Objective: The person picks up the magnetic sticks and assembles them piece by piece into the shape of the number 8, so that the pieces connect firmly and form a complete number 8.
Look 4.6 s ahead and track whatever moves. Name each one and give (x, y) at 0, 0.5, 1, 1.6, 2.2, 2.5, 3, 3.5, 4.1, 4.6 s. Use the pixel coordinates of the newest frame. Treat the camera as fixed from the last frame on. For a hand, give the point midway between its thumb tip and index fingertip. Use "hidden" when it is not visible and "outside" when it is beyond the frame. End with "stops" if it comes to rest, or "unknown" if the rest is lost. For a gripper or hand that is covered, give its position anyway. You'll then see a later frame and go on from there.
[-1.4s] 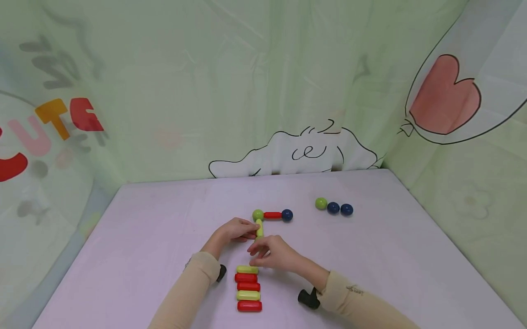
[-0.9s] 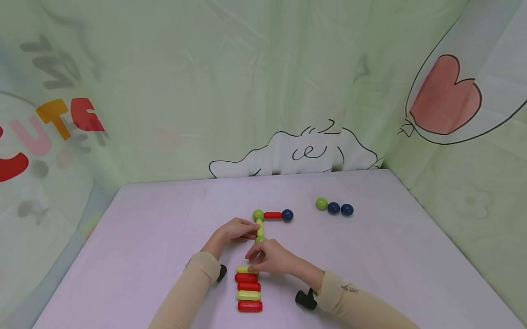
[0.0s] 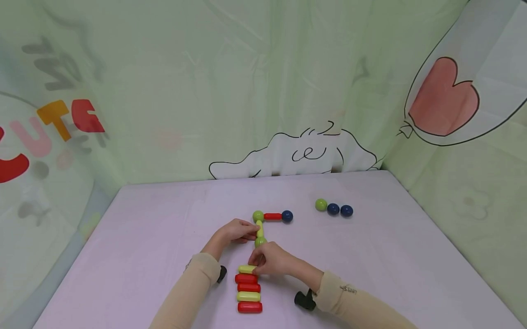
yellow magnetic stick: (249, 270) (260, 261) (275, 248) (289, 237) (294, 230) (294, 228) (293, 226) (290, 228) stops
right hand: (264, 269) (274, 260) (289, 248) (303, 238) (307, 232) (307, 229) (307, 228) stops

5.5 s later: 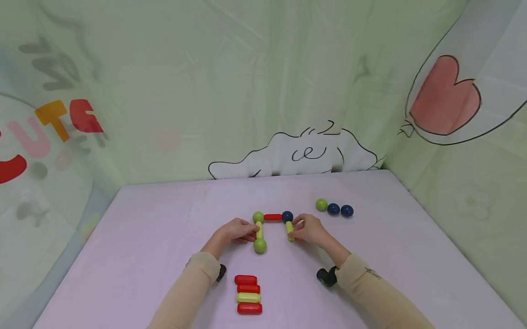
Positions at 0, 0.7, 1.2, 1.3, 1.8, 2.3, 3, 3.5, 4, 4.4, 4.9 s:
left hand: (270, 230) (274, 216) (275, 215) (275, 215) (274, 215) (274, 215) (275, 215) (280, 215) (283, 217) stops
right hand: (303, 230) (304, 228) (304, 229) (304, 229) (306, 227) (317, 220) (340, 209) (354, 203) (361, 205) (358, 208) (361, 213)

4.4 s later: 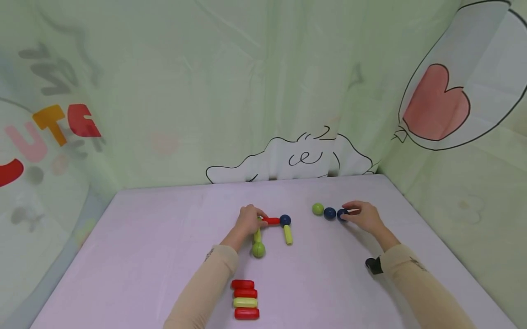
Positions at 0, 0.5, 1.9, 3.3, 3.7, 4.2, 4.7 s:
blue magnetic ball: (343, 215) (345, 218) (320, 241) (291, 248) stops
left hand: (280, 221) (280, 221) (295, 218) (294, 218) (283, 217) (273, 224) (271, 231)
right hand: (354, 211) (357, 216) (333, 239) (304, 246) stops

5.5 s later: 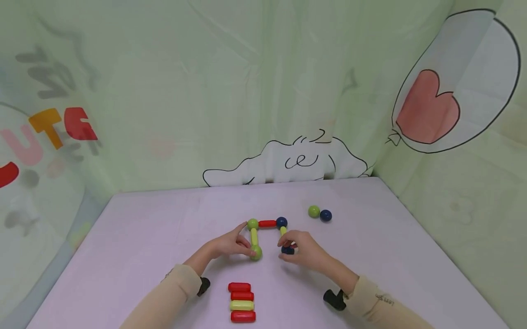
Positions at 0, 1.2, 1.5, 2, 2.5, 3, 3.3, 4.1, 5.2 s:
red magnetic stick: (240, 287) (240, 287) (239, 287) (244, 287) (258, 274) (269, 260) (275, 248) stops
right hand: (290, 252) (256, 283) (257, 284) (260, 284) (273, 275) (285, 260) (289, 250) stops

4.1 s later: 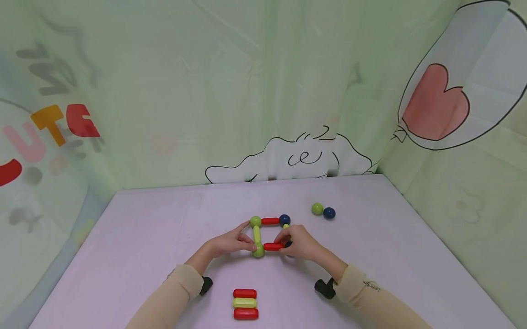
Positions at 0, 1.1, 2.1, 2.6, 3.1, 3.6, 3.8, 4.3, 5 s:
blue magnetic ball: (288, 245) (288, 241) (289, 235) stops
red magnetic stick: (274, 247) (275, 245) (274, 236) stops
red magnetic stick: (245, 293) (245, 293) (245, 293) (246, 293) (246, 286) (249, 276) (250, 273) (257, 260) (260, 252)
magnetic stick and ball assembly: (257, 235) (258, 232) (257, 225) stops
left hand: (265, 234) (266, 232) (260, 286) (260, 289) (259, 286) (262, 276) (263, 273) (268, 259) (271, 251)
right hand: (289, 247) (289, 246) (294, 234) (299, 235) stops

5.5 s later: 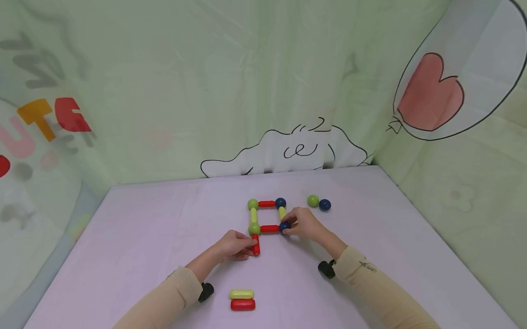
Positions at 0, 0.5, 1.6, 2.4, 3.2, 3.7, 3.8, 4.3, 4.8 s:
blue magnetic ball: (324, 205) (324, 205) (325, 204) (325, 208) (322, 221) (314, 232) (312, 234) (301, 242) (286, 252)
right hand: (295, 227) (301, 219) (332, 202) (335, 205) (332, 220) (324, 231) (322, 232) (311, 240) (296, 250)

